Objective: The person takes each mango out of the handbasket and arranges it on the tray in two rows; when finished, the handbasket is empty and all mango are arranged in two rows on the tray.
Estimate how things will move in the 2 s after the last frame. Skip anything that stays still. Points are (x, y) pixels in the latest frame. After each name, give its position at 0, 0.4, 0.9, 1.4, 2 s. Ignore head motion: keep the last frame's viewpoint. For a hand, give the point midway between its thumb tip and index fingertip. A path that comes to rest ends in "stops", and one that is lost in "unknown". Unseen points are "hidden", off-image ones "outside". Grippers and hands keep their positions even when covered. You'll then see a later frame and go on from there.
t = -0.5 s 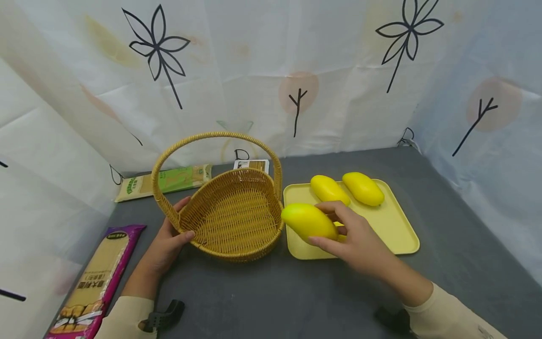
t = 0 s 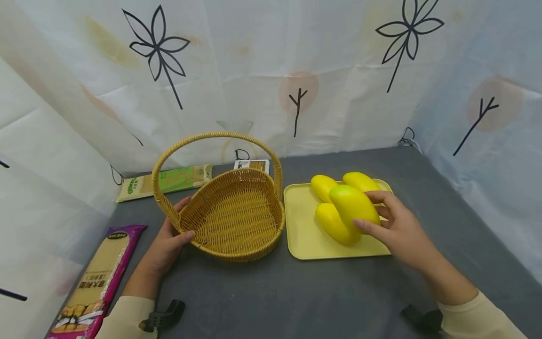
yellow mango: (355, 208) (375, 203) (378, 219) (379, 224) (380, 224)
right hand: (358, 210) (382, 200) (383, 212) (384, 218) (385, 217)

